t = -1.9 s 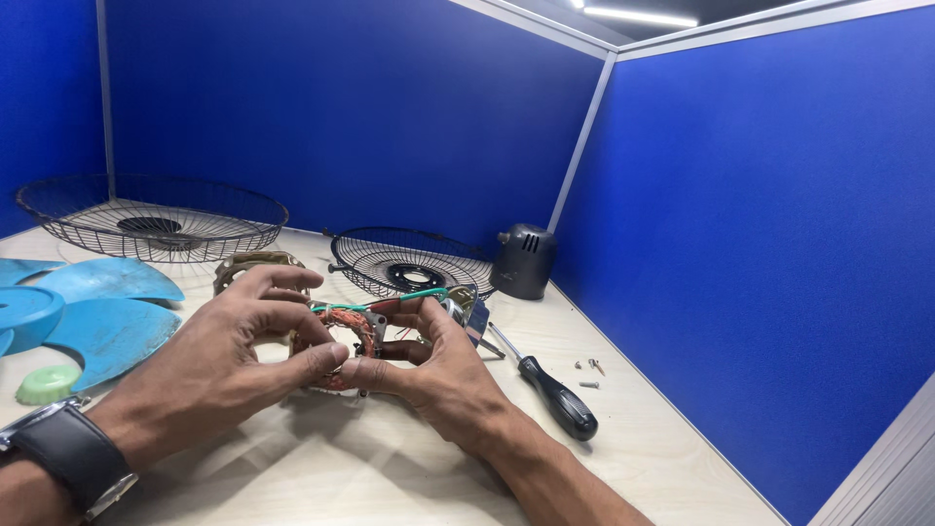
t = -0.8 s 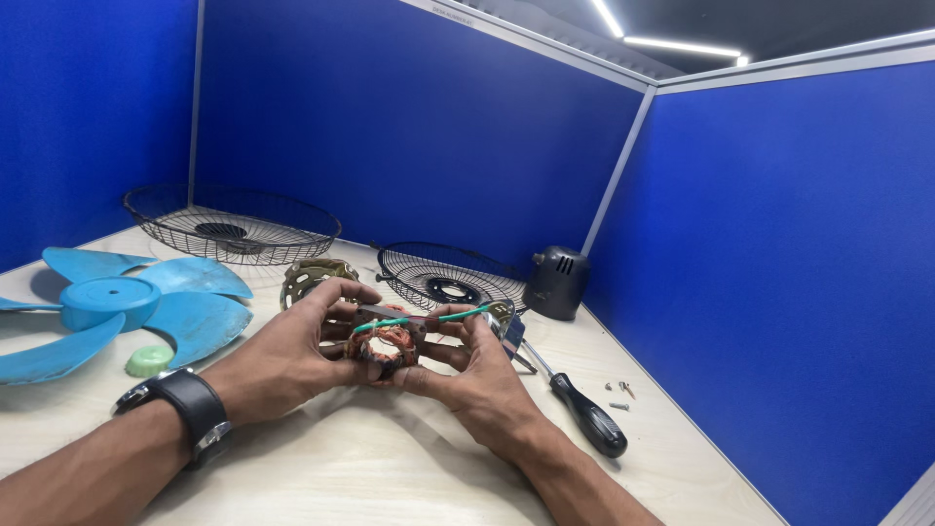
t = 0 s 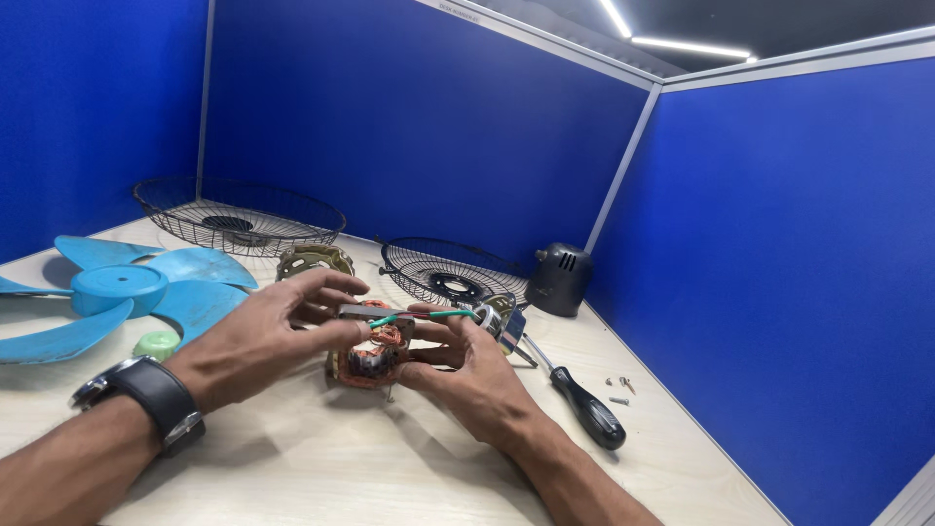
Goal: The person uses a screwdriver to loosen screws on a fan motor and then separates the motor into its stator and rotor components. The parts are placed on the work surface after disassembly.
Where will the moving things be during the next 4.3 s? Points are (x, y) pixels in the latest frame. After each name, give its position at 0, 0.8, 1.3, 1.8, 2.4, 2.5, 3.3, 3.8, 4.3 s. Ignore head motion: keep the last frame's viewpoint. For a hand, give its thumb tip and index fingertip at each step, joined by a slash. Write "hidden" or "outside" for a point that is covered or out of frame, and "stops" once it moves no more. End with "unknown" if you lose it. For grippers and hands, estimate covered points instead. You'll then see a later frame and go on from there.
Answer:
copper-wound motor stator: (367, 346) (373, 342) (369, 346) (391, 333) (375, 333) stops
brass-colored motor end cover: (504, 320) (504, 320) (460, 345) (496, 337) (506, 331) (503, 332) (492, 317) (493, 316) (514, 310)
brass-colored motor end cover: (314, 270) (327, 269) (339, 272) stops
left hand: (363, 334)/(358, 294) (325, 295)/(322, 288) (407, 312)/(389, 302) (418, 363)/(410, 307) (479, 321)/(490, 281) (490, 326)/(487, 289) (480, 312)/(499, 295) (470, 277)/(472, 325) (467, 288)/(476, 302)
right hand: (399, 374)/(415, 314) (396, 365)/(404, 318) (481, 329)/(464, 336) (518, 329)/(527, 293) (483, 374)/(526, 304) (487, 373)/(524, 301) (474, 333)/(499, 288) (478, 324)/(487, 297) (508, 307)/(511, 290)

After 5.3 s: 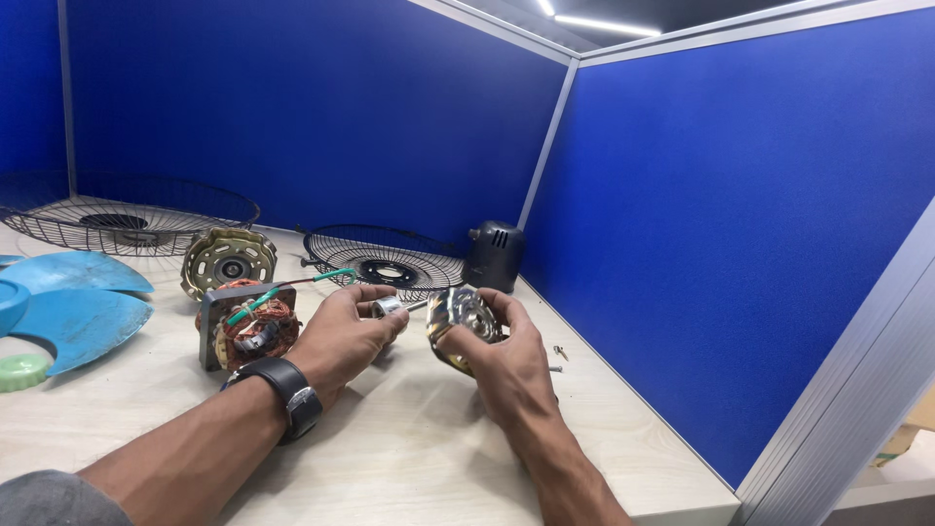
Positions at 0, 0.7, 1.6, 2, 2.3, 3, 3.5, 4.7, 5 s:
silver rotor with shaft: (387, 307) (395, 320) (396, 321) (385, 312) (385, 312) (386, 315) (369, 318) (362, 304) (368, 307)
brass-colored motor end cover: (462, 324) (442, 373) (426, 380) stops
black-handled screwdriver: (528, 383) (528, 383) (516, 357) (530, 372) stops
left hand: (409, 312)/(397, 292) (407, 334)/(393, 305) (404, 321)/(402, 290) (309, 292)/(272, 222) (283, 308)/(252, 280) (277, 298)/(275, 290) (274, 303)/(275, 288) (293, 309)/(261, 244) (285, 309)/(266, 240)
right hand: (448, 342)/(480, 300) (416, 393)/(463, 347) (519, 375)/(517, 354) (492, 332)/(500, 311) (443, 327)/(455, 299) (429, 329)/(418, 321) (408, 336)/(402, 325) (396, 303)/(411, 300) (370, 268)/(380, 272)

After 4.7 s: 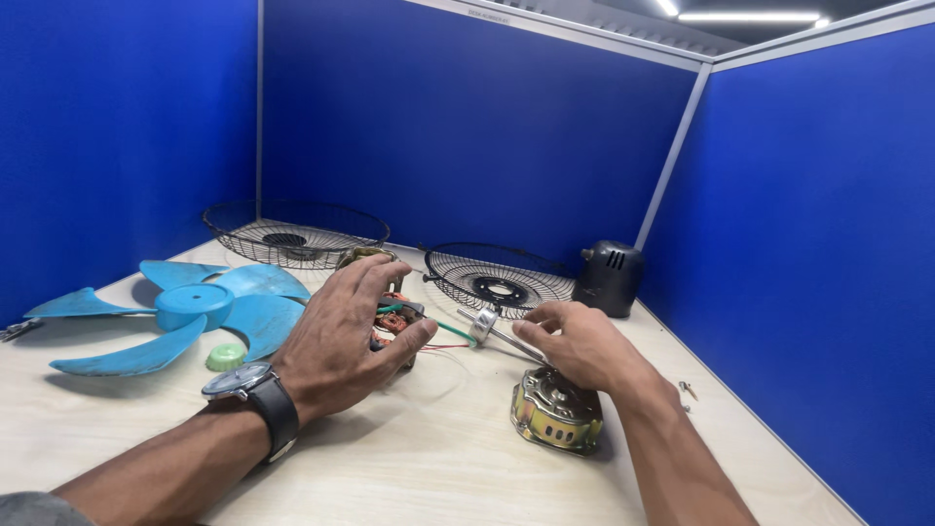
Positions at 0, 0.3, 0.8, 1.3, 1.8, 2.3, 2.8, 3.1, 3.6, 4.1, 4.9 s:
brass-colored motor end cover: (557, 411) (557, 411) (557, 411) (564, 411) (560, 412) (560, 404) (560, 407) (549, 409) (537, 395) stops
green plastic blade cap: (226, 357) (226, 357) (226, 357) (226, 357) (226, 357) (226, 357) (226, 357) (226, 357) (226, 357) (241, 357) (318, 400)
left hand: (429, 327)/(403, 268) (426, 327)/(411, 265) (396, 304)/(347, 266) (392, 365)/(362, 309) (376, 379)/(363, 330) (370, 383)/(350, 362) (368, 386)/(352, 359) (383, 381)/(366, 347) (372, 410)/(351, 372) (229, 383)/(226, 343) (345, 395)/(326, 338)
right hand: (517, 326)/(529, 324) (499, 293)/(505, 297) (489, 357)/(530, 314) (524, 431)/(572, 359) (523, 431)/(579, 385) (519, 431)/(575, 379) (515, 440)/(569, 379) (514, 432)/(568, 375) (476, 402)/(475, 380) (410, 460)/(409, 436) (432, 426)/(425, 413)

